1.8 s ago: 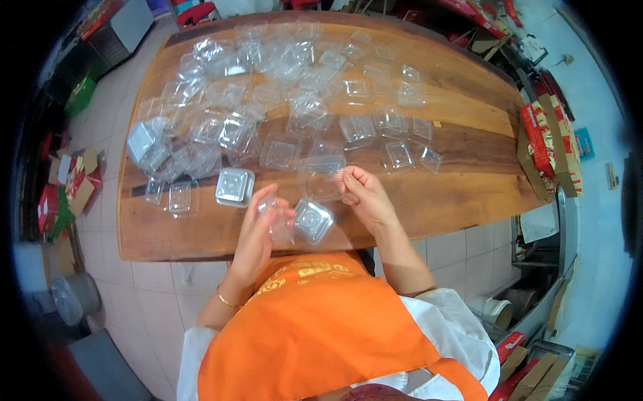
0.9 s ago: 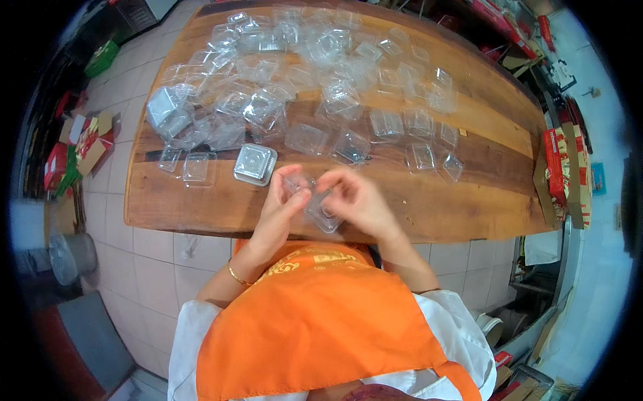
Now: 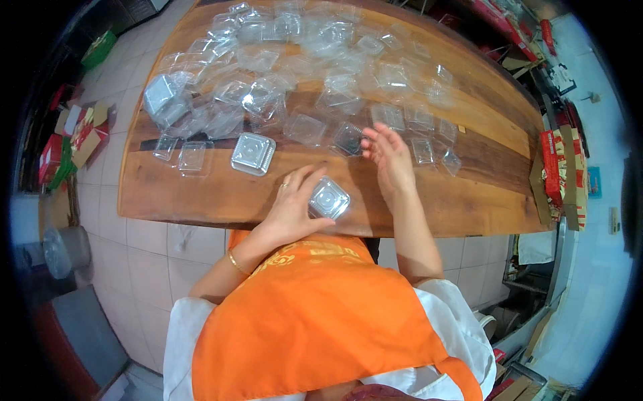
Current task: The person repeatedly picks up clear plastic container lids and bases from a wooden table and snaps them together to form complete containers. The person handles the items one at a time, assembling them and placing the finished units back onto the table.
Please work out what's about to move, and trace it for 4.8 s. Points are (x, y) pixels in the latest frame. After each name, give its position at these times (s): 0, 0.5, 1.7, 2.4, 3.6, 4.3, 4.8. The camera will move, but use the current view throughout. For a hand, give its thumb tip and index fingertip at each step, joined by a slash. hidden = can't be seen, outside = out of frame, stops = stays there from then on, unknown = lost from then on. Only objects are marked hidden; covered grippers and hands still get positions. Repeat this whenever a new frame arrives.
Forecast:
stack of clear plastic containers: (329, 198) (325, 194) (324, 195) (304, 183) (325, 191) stops
clear ribbed plastic container: hidden hidden hidden (357, 184) (335, 218) stops
left hand: (329, 219)/(323, 171) (330, 204)/(321, 170) (327, 208)/(319, 172) (312, 195)/(299, 162) (326, 200)/(322, 171) (328, 204)/(322, 173) (332, 209)/(326, 173)
right hand: (382, 132)/(378, 126) (345, 203)/(347, 198) (333, 203)/(335, 202) (367, 186)/(368, 187) (339, 211)/(340, 207) stops

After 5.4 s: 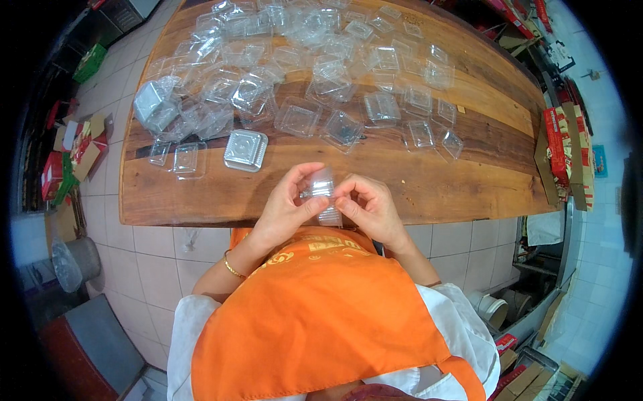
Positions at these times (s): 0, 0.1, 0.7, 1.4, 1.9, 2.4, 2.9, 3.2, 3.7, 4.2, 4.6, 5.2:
stack of clear plastic containers: (318, 187) (319, 188) (303, 188) (284, 182) (284, 182) (284, 182) (284, 182) (284, 182) (284, 182) (306, 181) (299, 185) (295, 187)
clear ribbed plastic container: hidden hidden (348, 171) (328, 184) (320, 183) (314, 181) (315, 181) (323, 175) (367, 135) (400, 86) (396, 80) hidden
left hand: (328, 201)/(321, 166) (327, 201)/(321, 167) (312, 186)/(309, 157) (315, 185)/(321, 161) (317, 184)/(303, 152) (318, 189)/(307, 154) (329, 199)/(314, 157) (327, 192)/(297, 144) (305, 103)/(290, 60) (305, 196)/(294, 155) (301, 202)/(290, 160) (299, 202)/(286, 163)
right hand: (334, 203)/(339, 200) (335, 202)/(338, 199) (375, 168)/(372, 170) (359, 181)/(353, 185) (347, 188)/(346, 190) (339, 196)/(337, 195) (336, 199)/(339, 196) (344, 183)/(347, 181) (393, 145)/(392, 143) (414, 95)/(424, 92) (397, 103)/(411, 88) (318, 134)/(295, 107)

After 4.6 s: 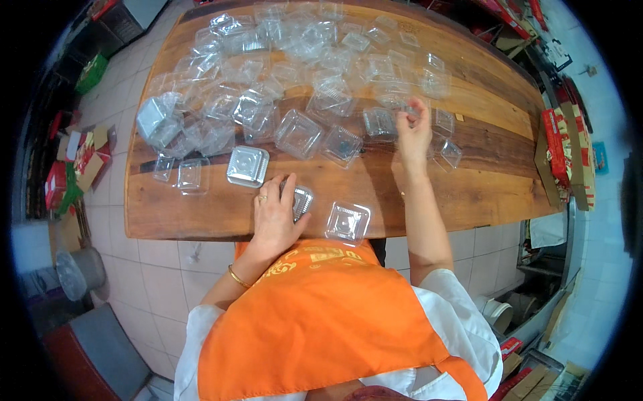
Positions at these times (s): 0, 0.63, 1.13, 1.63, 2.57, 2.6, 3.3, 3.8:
stack of clear plastic containers: (298, 204) (295, 205) (289, 202) (271, 202) (266, 215) (266, 215) (273, 214) (277, 211)
clear square plastic container: (299, 134) (295, 144) (309, 156) stops
left hand: (303, 215)/(291, 175) (301, 215)/(288, 178) (300, 210)/(289, 173) (291, 197)/(289, 167) (298, 199)/(289, 165) stops
right hand: (395, 115)/(409, 99) (318, 148)/(295, 123) (363, 120)/(383, 86) (295, 223)/(301, 208) (302, 211)/(306, 210) (301, 213)/(306, 210) (305, 210)/(308, 210) (309, 209)/(309, 208)

